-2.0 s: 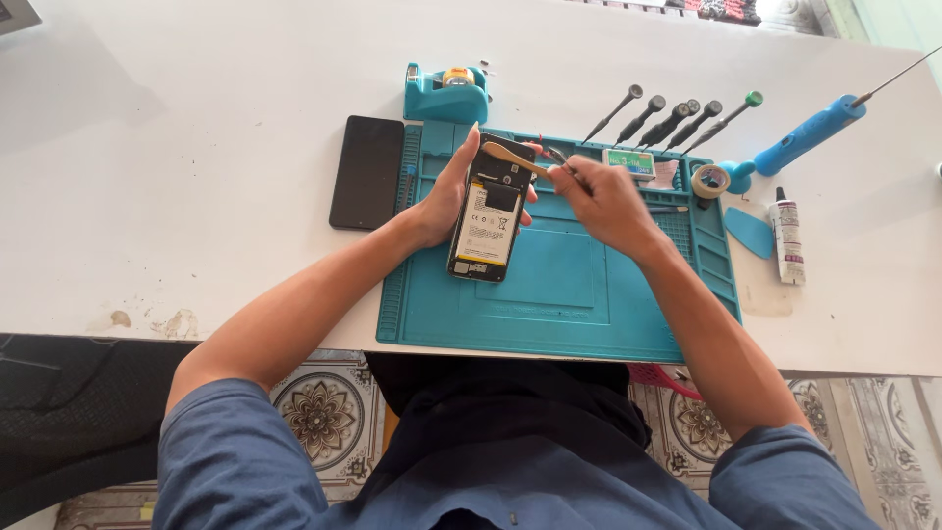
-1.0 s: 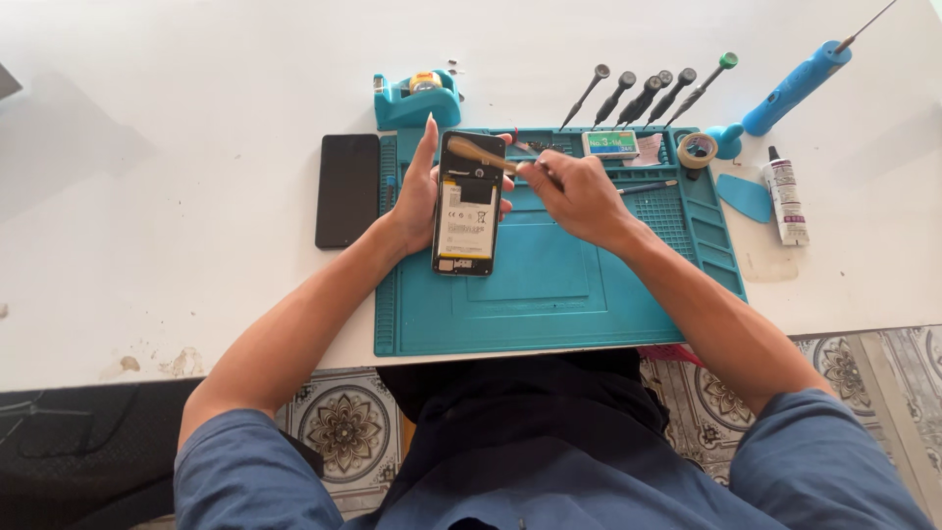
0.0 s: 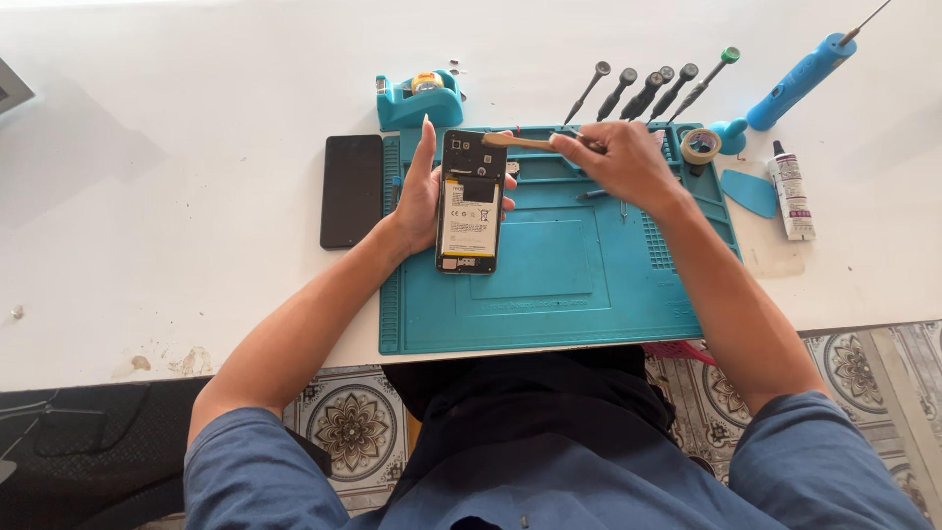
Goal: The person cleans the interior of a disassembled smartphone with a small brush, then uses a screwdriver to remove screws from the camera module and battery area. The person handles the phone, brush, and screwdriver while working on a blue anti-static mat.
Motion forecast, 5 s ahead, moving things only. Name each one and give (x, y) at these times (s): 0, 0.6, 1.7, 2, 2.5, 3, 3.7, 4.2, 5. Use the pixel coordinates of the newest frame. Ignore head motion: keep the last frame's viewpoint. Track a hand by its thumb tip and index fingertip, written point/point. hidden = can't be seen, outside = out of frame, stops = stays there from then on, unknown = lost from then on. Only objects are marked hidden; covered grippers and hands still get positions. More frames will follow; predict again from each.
opened smartphone with exposed battery: (471, 203) (470, 204) (479, 213) (479, 215) (481, 214) (482, 214) (486, 209) stops
small wooden brush: (530, 143) (510, 147) (506, 152) (506, 170) (516, 152) (515, 172) (516, 171) (508, 167) (516, 178)
black curved tweezers: (587, 143) (579, 145) (574, 154) (574, 158) (585, 144) (583, 152) (584, 151) (574, 158) (581, 162)
left hand: (423, 126)/(510, 135) (429, 129)/(512, 138) (443, 135)/(517, 159) (443, 140)/(518, 157) (447, 137)/(522, 159) (448, 139)/(521, 154) (451, 136)/(525, 151) (452, 134)/(524, 147) (466, 136)/(528, 151)
right hand: (550, 140)/(588, 171) (551, 144)/(564, 159) (537, 159)/(577, 187) (537, 169)/(580, 191) (550, 150)/(579, 178) (548, 158)/(579, 180) (549, 158)/(588, 185) (541, 164)/(585, 191) (551, 171)/(586, 194)

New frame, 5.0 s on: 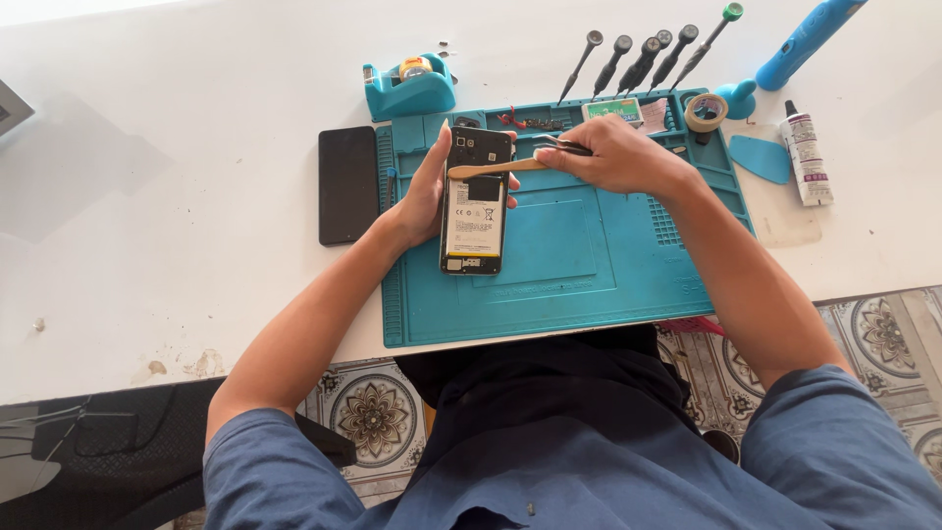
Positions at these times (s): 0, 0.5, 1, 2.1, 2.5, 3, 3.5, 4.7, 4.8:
small wooden brush: (502, 166) (510, 143) (505, 131) (505, 162) (512, 128) (516, 145) (516, 121) (522, 130) (524, 130)
black curved tweezers: (568, 146) (574, 135) (577, 124) (574, 144) (581, 123) (584, 135) (589, 117) stops
right hand: (536, 156)/(575, 179) (538, 144)/(577, 167) (541, 129)/(580, 157) (543, 159)/(575, 174) (548, 127)/(582, 149) (552, 144)/(591, 167) (551, 119)/(597, 148) (549, 130)/(601, 154) (553, 129)/(590, 155)

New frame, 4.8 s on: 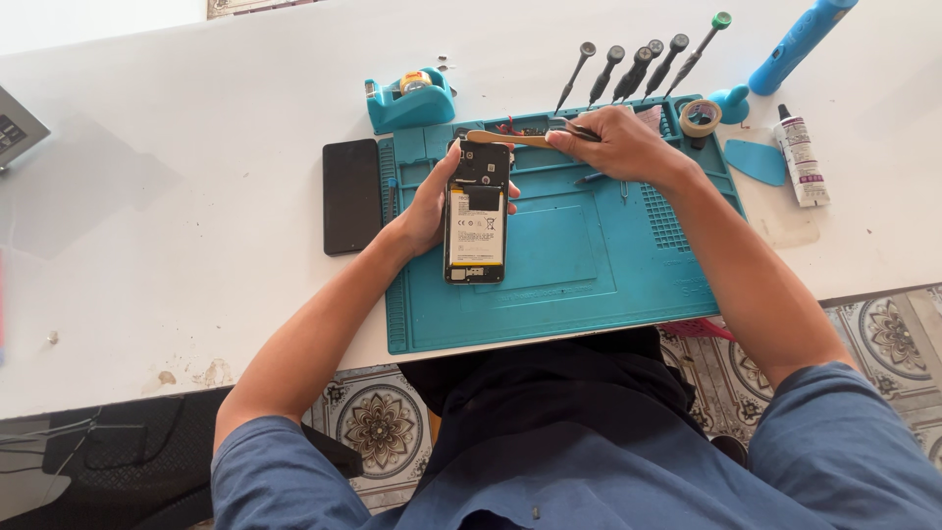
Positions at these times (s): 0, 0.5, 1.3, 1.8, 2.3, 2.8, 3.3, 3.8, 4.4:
small wooden brush: (517, 140) (507, 140) (507, 146) (525, 132) (521, 173) (532, 211) (531, 162) (502, 169) (523, 197)
black curved tweezers: (580, 131) (567, 137) (563, 141) (581, 129) (576, 152) (578, 170) (589, 131) (557, 157) (576, 162)
left hand: (453, 148)/(510, 158) (449, 142)/(497, 131) (457, 134)/(504, 135) (463, 136)/(505, 149) (455, 137)/(504, 137) stops
right hand: (544, 138)/(582, 163) (535, 137)/(553, 161) (529, 142)/(552, 162) (552, 126)/(580, 149) (537, 162)/(574, 182) (550, 194)/(582, 198) (554, 144)/(590, 157) (525, 163)/(556, 183) (548, 184)/(578, 191)

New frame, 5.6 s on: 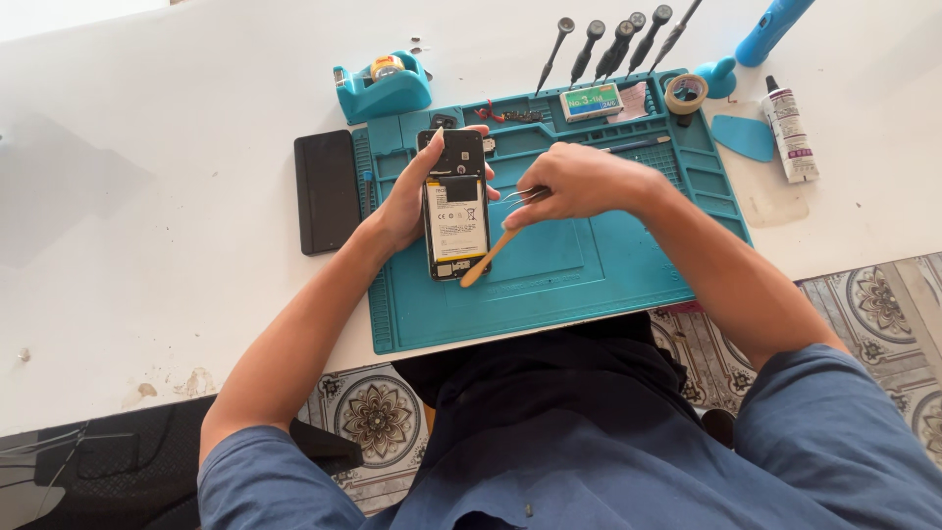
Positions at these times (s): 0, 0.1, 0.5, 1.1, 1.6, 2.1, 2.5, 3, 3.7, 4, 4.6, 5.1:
small wooden brush: (493, 252) (482, 255) (501, 237) (480, 239) (472, 216) (463, 219) (475, 226) (465, 242) (477, 247) (493, 240) (515, 208) (524, 180)
black curved tweezers: (531, 194) (521, 199) (539, 171) (523, 182) (527, 166) (519, 175) (527, 173) (515, 190) (519, 189) (528, 175) (554, 135) (573, 118)
left hand: (433, 135)/(484, 129) (434, 136)/(484, 131) (451, 148)/(480, 134) (452, 146)/(481, 127) (453, 147)/(480, 129) (449, 147)/(479, 131) (445, 149)/(475, 131) (452, 152)/(474, 131) (452, 152)/(475, 132) (452, 150)/(475, 131) (457, 149)/(478, 129) (459, 157)/(487, 128)
right hand: (512, 228)/(560, 209) (500, 230)/(546, 214) (518, 211)/(555, 195) (499, 216)/(531, 199) (498, 199)/(527, 179) (490, 204)/(530, 195) (499, 208)/(550, 197) (489, 221)/(539, 211) (496, 227)/(542, 210) (510, 218)/(555, 196) (531, 185)/(569, 161) (539, 158)/(576, 147)

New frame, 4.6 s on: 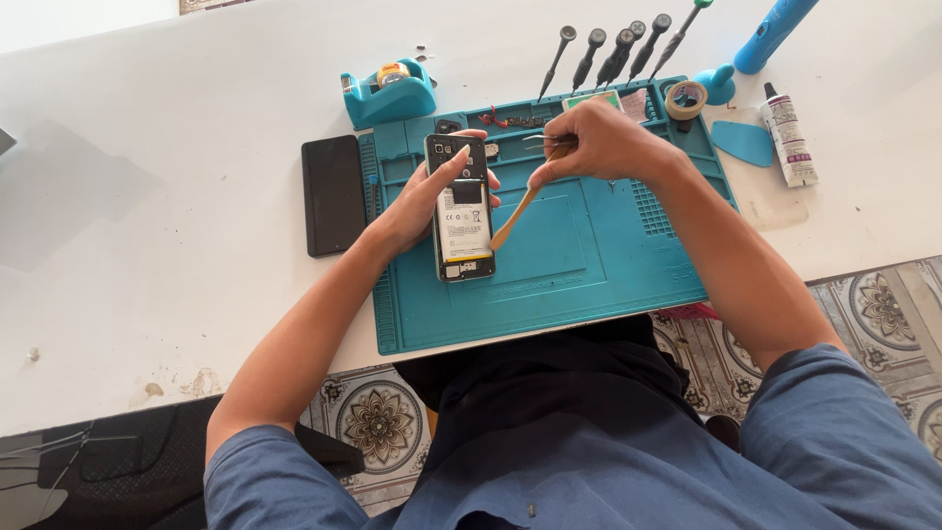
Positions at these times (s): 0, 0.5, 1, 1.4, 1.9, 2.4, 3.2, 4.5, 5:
opened smartphone with exposed battery: (461, 208) (466, 213) (464, 213) (466, 210) (469, 219) (458, 198) (457, 192) (436, 184) (437, 186)
small wooden brush: (518, 211) (527, 183) (529, 130) (491, 134) (467, 161) (463, 177) (511, 223) (504, 209) (519, 192)
black curved tweezers: (556, 140) (575, 124) (593, 94) (556, 128) (537, 150) (525, 162) (554, 168) (549, 153) (563, 136)
left hand: (462, 151)/(483, 134) (465, 159)/(492, 132) (462, 155)/(491, 135) (465, 154)/(492, 166) (447, 149)/(496, 146) (398, 135)/(466, 114) (412, 136)/(459, 110) (402, 130)/(429, 104) (406, 129)/(431, 105)
right hand: (534, 188)/(571, 166) (542, 162)/(578, 152) (545, 111)/(584, 117) (519, 125)/(550, 144) (509, 151)/(531, 168) (502, 168)/(528, 183) (533, 197)/(564, 194) (523, 195)/(567, 174) (535, 176)/(575, 156)

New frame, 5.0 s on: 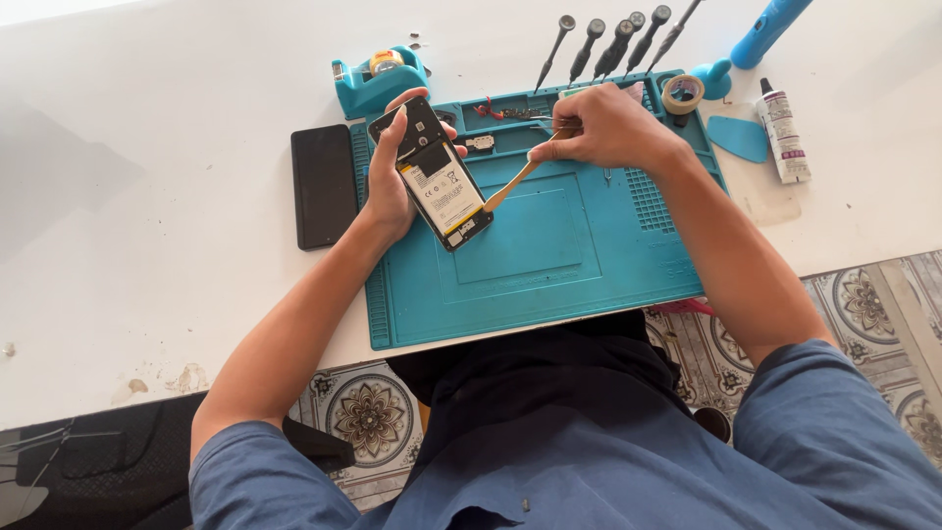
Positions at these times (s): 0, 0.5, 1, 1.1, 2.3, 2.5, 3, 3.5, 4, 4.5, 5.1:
opened smartphone with exposed battery: (431, 175) (432, 174) (432, 173) (434, 173) (434, 175) (434, 176) (437, 189) (442, 194) (451, 196) (460, 200) (454, 194)
small wooden brush: (515, 181) (505, 189) (476, 211) (473, 214) (478, 209) (502, 199) (502, 174) (505, 142) (516, 109) (470, 143) (490, 136)
black curved tweezers: (561, 124) (550, 135) (522, 161) (520, 165) (525, 154) (545, 139) (555, 114) (571, 90) (596, 68) (546, 129) (564, 105)
left hand: (399, 116)/(425, 91) (403, 112)/(427, 90) (409, 112)/(427, 91) (409, 111)/(428, 90) (404, 111)/(430, 93) (404, 110)/(431, 93) (409, 119)/(446, 107) (414, 137)/(465, 108) (423, 158)/(478, 107) (473, 195)/(486, 108) (459, 169)/(470, 104)
right hand: (532, 165)/(572, 145) (521, 172)/(557, 156) (493, 193)/(531, 182) (490, 194)/(529, 185) (495, 191)/(540, 177) (515, 183)/(558, 163) (516, 155)/(556, 139) (523, 123)/(558, 108) (542, 88)/(581, 88) (503, 133)/(537, 149) (513, 121)/(551, 130)

